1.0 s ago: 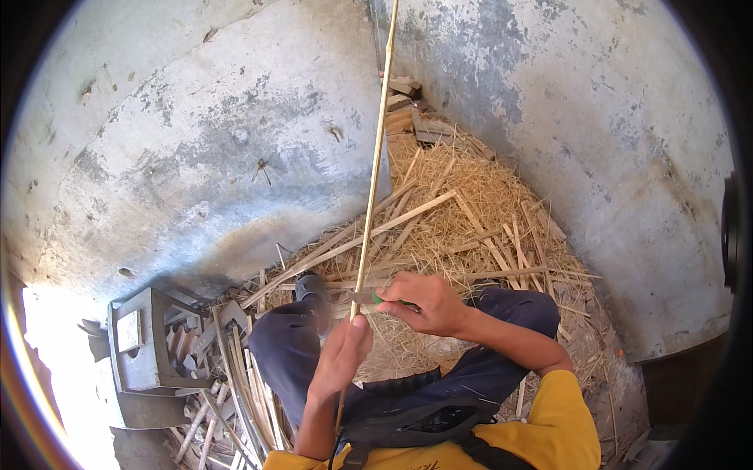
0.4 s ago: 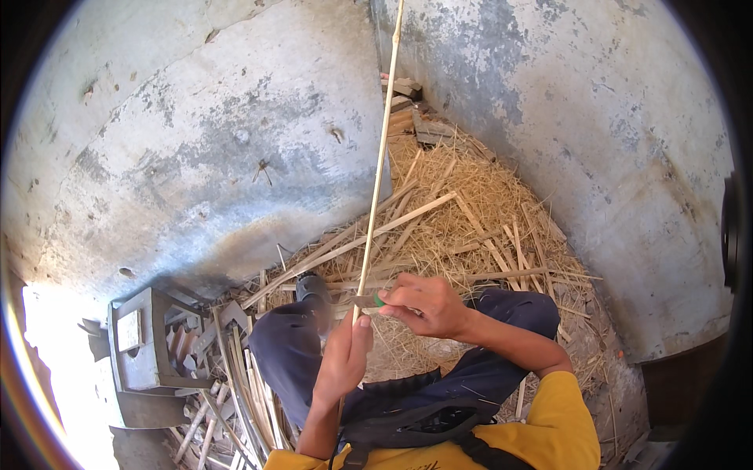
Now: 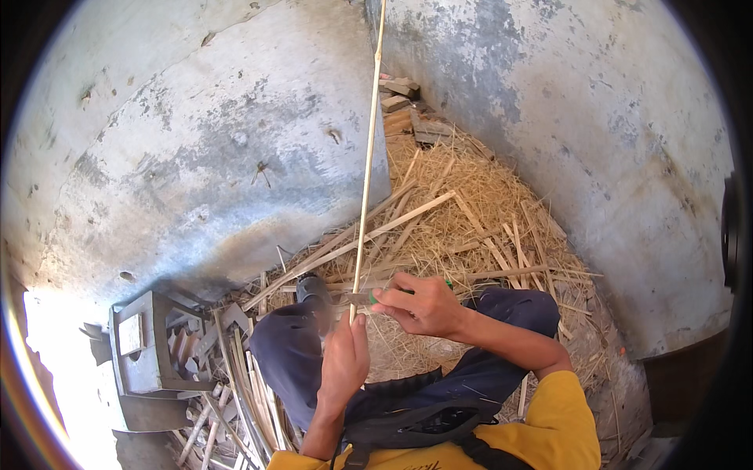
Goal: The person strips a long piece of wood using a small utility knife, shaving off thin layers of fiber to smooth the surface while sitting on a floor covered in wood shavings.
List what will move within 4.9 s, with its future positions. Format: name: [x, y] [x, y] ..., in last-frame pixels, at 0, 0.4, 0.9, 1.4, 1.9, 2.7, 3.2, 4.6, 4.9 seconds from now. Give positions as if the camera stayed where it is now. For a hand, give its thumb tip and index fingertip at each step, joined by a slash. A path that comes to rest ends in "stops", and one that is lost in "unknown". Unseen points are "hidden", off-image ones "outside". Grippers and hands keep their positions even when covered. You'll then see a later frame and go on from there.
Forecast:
long thin wooden strip: [364, 216] [363, 218] [361, 220] [358, 224] [357, 233] [376, 219] [381, 231] [400, 249] [418, 243]
green utility knife: [398, 294] [399, 290] [401, 274] [399, 278] [461, 202] [393, 284] [404, 256] [450, 215] [463, 210]
left hand: [361, 319]/[361, 326] [360, 321]/[359, 327] [358, 321]/[356, 329] [355, 328]/[353, 338] [342, 336]/[347, 360] [360, 327]/[364, 338] [366, 340]/[367, 347] [351, 347]/[362, 385] [368, 348]/[379, 369]
right hand: [378, 311]/[377, 298] [378, 307]/[374, 295] [383, 289]/[378, 275] [381, 290]/[376, 277] [448, 198]/[453, 195] [384, 298]/[388, 284] [396, 269]/[402, 255] [429, 205]/[420, 193] [437, 201]/[431, 188]

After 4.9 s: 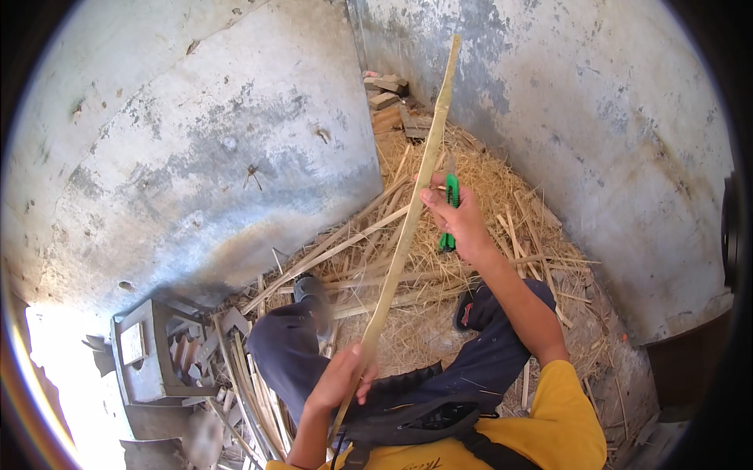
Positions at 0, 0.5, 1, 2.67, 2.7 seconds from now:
long thin wooden strip: [407, 237] [373, 215] [378, 215] [377, 241] [376, 241]
green utility knife: [451, 202] [419, 245] [393, 291] [421, 221] [421, 218]
left hand: [363, 345]/[376, 365] [356, 326]/[361, 327] [356, 321]/[365, 335] [358, 344]/[355, 354] [358, 345]/[355, 355]
right hand: [423, 194]/[418, 182] [407, 250]/[406, 237] [378, 309]/[378, 284] [401, 225]/[408, 211] [401, 224]/[408, 210]

